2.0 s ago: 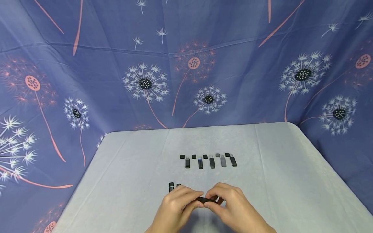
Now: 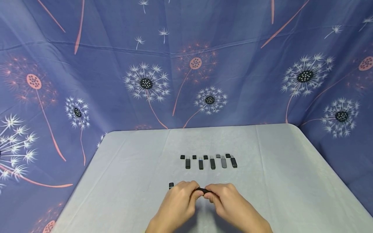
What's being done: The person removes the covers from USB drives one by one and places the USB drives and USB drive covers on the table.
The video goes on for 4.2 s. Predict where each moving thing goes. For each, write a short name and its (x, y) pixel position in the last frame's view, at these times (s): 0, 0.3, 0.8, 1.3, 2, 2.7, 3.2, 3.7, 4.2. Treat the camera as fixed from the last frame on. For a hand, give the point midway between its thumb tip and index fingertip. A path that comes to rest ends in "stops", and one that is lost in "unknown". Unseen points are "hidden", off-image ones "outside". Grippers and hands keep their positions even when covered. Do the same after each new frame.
black USB drive: (208, 192) (206, 188) (208, 180) (207, 176) (210, 181) (208, 184) (207, 185) (206, 186) (206, 188)
black USB cap: (199, 189) (199, 186) (201, 178) (200, 174) (201, 180) hidden hidden hidden hidden
left hand: (205, 196) (204, 193) (204, 186) (205, 182) (206, 189) (203, 191) (202, 191) (202, 191) (200, 194)
right hand: (206, 199) (204, 193) (207, 185) (207, 183) (207, 188) (209, 189) (209, 191) (208, 193) (208, 198)

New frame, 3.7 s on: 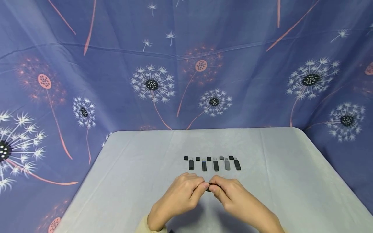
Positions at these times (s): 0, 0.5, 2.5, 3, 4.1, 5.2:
black USB drive: (211, 186) (210, 189) (262, 182) (254, 185) (257, 177) (233, 160)
black USB cap: hidden hidden (157, 176) (171, 182) (169, 181) (158, 169)
left hand: (206, 192) (204, 195) (159, 183) (178, 185) (172, 182) (160, 172)
right hand: (213, 193) (212, 199) (265, 190) (256, 188) (261, 179) (237, 161)

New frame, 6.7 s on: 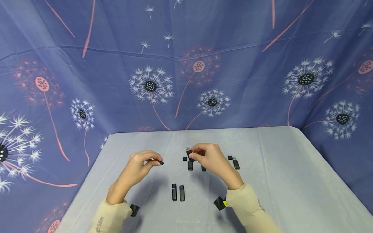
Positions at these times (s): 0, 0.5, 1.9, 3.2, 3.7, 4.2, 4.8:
black USB drive: (190, 154) (185, 152) (180, 150) (181, 164) stops
black USB cap: (161, 162) (163, 157) (168, 154) (173, 160) stops
left hand: (164, 164) (166, 158) (172, 155) (178, 160) stops
right hand: (192, 155) (187, 152) (181, 148) (183, 164) stops

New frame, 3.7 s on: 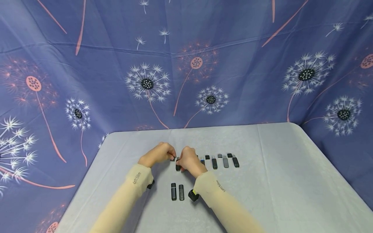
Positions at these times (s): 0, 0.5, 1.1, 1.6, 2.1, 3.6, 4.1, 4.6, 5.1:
left hand: (177, 159) (179, 158) (179, 158) (179, 157) (178, 155) (186, 174) (190, 181) (193, 186) (185, 189)
right hand: (181, 165) (181, 165) (182, 165) (182, 165) (188, 155) (214, 174) (226, 176) (225, 181) (221, 183)

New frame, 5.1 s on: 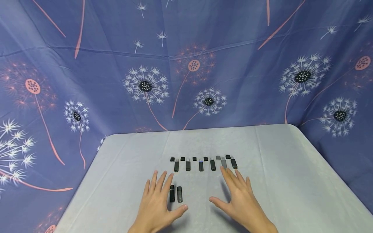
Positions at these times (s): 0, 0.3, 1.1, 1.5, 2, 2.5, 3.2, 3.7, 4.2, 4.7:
dark gray USB drive: (180, 196) (180, 196) (180, 196) (180, 196) (179, 193) (181, 194) (189, 193) (204, 189) (214, 186) (221, 190)
dark gray USB cap: (180, 188) (180, 188) (180, 188) (180, 188) (179, 188) (179, 189) (185, 190) (200, 186) (210, 182) (217, 186)
left hand: (182, 191) (179, 192) (166, 191) (159, 189) (162, 191) (164, 191) (171, 192) (186, 195) (199, 199) (204, 201)
right hand: (219, 184) (215, 186) (186, 197) (182, 194) (181, 197) (184, 198) (192, 198) (205, 194) (215, 190) (222, 193)

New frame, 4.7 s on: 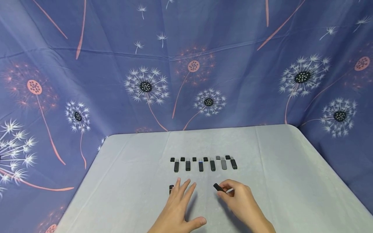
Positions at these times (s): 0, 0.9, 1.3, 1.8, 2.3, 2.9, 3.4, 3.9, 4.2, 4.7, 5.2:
dark gray USB drive: (220, 190) (208, 184) (206, 184) (208, 184) (208, 188) (208, 190) (228, 186) (226, 179) (218, 184) (203, 187) (187, 188)
dark gray USB cap: (216, 186) (202, 180) (200, 180) (200, 182) (199, 185) (198, 188) (172, 174) (174, 178) (177, 186) (170, 191) (162, 188)
left hand: (203, 201) (206, 186) (205, 180) (208, 183) (208, 187) (207, 192) (178, 176) (180, 180) (183, 189) (174, 194) (166, 189)
right hand: (221, 193) (209, 186) (206, 186) (206, 187) (204, 192) (203, 195) (226, 189) (227, 185) (221, 186) (205, 190) (189, 190)

